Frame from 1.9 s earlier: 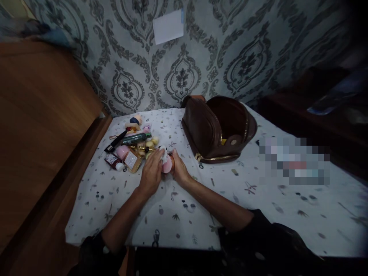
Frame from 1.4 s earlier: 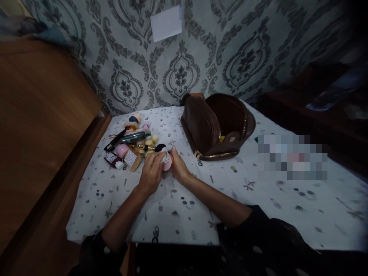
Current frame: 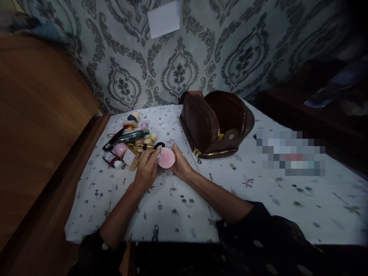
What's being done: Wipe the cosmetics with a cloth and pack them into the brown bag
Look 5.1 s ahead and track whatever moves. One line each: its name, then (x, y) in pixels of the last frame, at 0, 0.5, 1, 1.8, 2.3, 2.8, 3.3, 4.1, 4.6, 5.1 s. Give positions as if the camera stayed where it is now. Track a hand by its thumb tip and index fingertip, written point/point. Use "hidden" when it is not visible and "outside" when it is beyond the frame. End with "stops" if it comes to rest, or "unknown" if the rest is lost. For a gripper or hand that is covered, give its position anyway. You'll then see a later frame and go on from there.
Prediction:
round pink cosmetic jar with clear lid: (167, 158) (168, 153) (169, 150) (168, 159) (168, 165) (168, 156) (172, 151) (174, 156) (171, 160) (170, 159)
white wiping cloth: (159, 153) (159, 154) (163, 156) (164, 158) (160, 161) (161, 170) (166, 176) (168, 160) (159, 167) (158, 167)
left hand: (156, 158)/(162, 148) (158, 160)/(162, 149) (161, 161)/(165, 150) (162, 165)/(168, 153) (158, 158)/(163, 154) (164, 159)/(165, 154) (169, 162)/(166, 156) (164, 165)/(169, 159) (157, 156)/(161, 154) (156, 156)/(159, 154)
right hand: (171, 141)/(161, 152) (176, 138)/(166, 148) (176, 139)/(170, 146) (168, 158)/(169, 149) (172, 161)/(168, 150) (174, 158)/(174, 146) (171, 161)/(176, 141) (169, 165)/(172, 144) (169, 172)/(171, 149) (176, 157)/(171, 150)

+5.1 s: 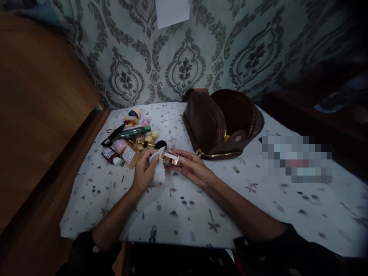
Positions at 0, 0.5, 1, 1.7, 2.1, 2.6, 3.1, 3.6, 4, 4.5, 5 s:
round pink cosmetic jar with clear lid: (171, 159) (173, 156) (172, 158) (170, 170) (169, 172) (170, 171) (167, 168) (169, 165) (173, 162) (176, 157) (172, 166)
white wiping cloth: (159, 166) (160, 167) (157, 172) (157, 177) (159, 178) (160, 172) (156, 168) (158, 164) (167, 163) (172, 166) (163, 168)
left hand: (157, 154)/(161, 153) (160, 155)/(163, 154) (160, 156)/(162, 154) (163, 160)/(167, 161) (163, 161)/(170, 162) (168, 164)/(170, 165) (161, 161)/(160, 151) (163, 162)/(166, 158) (164, 165)/(174, 163) (168, 170)/(179, 168) (163, 163)/(169, 159)
right hand: (179, 157)/(173, 149) (181, 151)/(177, 152) (179, 157)/(173, 148) (172, 179)/(171, 160) (167, 182)/(169, 161) (168, 183)/(169, 163) (168, 179)/(163, 155) (167, 174)/(166, 155) (171, 165)/(170, 154) (180, 152)/(174, 157) (176, 161)/(170, 166)

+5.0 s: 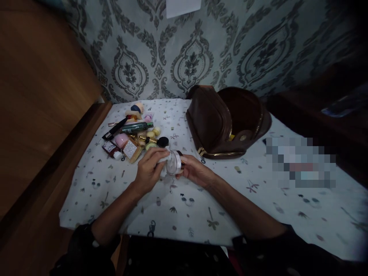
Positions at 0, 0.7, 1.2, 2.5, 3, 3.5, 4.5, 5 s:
round pink cosmetic jar with clear lid: (174, 163) (176, 151) (226, 123) hidden hidden hidden hidden hidden
left hand: (165, 158)/(172, 154) (167, 160)/(167, 155) (169, 154)/(162, 150) (175, 160)/(168, 157) stops
right hand: (179, 157)/(172, 163) (175, 163)/(176, 141) (250, 125)/(224, 110) unknown

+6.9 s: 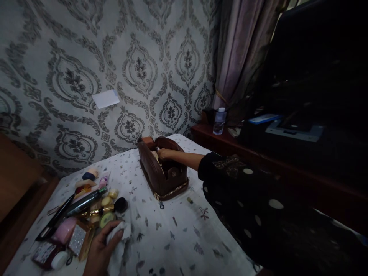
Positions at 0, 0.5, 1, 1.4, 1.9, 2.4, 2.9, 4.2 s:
white wiping cloth: (119, 241) (118, 244) (119, 244) (121, 240) (123, 235) outside (78, 272) hidden
square gold perfume bottle with glitter face: (81, 240) (81, 240) (81, 240) (81, 240) (76, 242) (89, 231) (113, 266) (125, 255)
left hand: (123, 227)/(121, 223) (122, 228)/(121, 223) (124, 228)/(125, 224) (125, 231)/(127, 223) (128, 232)/(129, 222) outside/(104, 261) (87, 262)/(91, 252) (120, 249)/(130, 242)

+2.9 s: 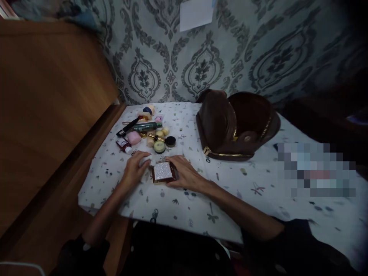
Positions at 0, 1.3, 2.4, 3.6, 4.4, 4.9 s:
white wiping cloth: (144, 162) hidden (152, 177) (154, 183) (154, 160) (153, 160)
square gold perfume bottle with glitter face: (163, 172) (173, 171) (163, 171) (165, 169) (166, 168) (173, 172)
left hand: (150, 160)/(152, 157) (172, 166)/(178, 167) (148, 176)/(155, 173) (153, 184)/(157, 180) (157, 158)/(159, 155) (171, 162)/(179, 160)
right hand: (167, 184)/(163, 157) (168, 181)/(171, 144) (168, 184)/(163, 155) (168, 181)/(166, 152) (169, 181)/(173, 145) (168, 180)/(174, 144)

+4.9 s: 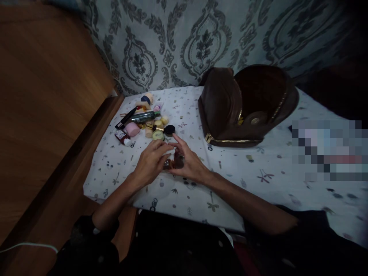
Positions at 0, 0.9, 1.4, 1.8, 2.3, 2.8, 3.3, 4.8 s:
white wiping cloth: (150, 151) (147, 152) (149, 143) (153, 143) (158, 141) (162, 146) (172, 153) (156, 147)
square gold perfume bottle with glitter face: (170, 162) (166, 152) (168, 155) (168, 160) (170, 152) (176, 143) (177, 140) (174, 155)
left hand: (168, 152)/(176, 149) (150, 149)/(150, 146) (152, 141)/(151, 138) (156, 141)/(156, 138) (161, 139)/(163, 135) (163, 144)/(166, 139) (170, 154)/(176, 148) (158, 145)/(160, 142)
right hand: (166, 170)/(171, 133) (171, 162)/(170, 137) (172, 167)/(164, 147) (167, 175)/(163, 151) (175, 160)/(167, 151) (185, 141)/(169, 146) (188, 139)/(173, 143) (173, 165)/(165, 150)

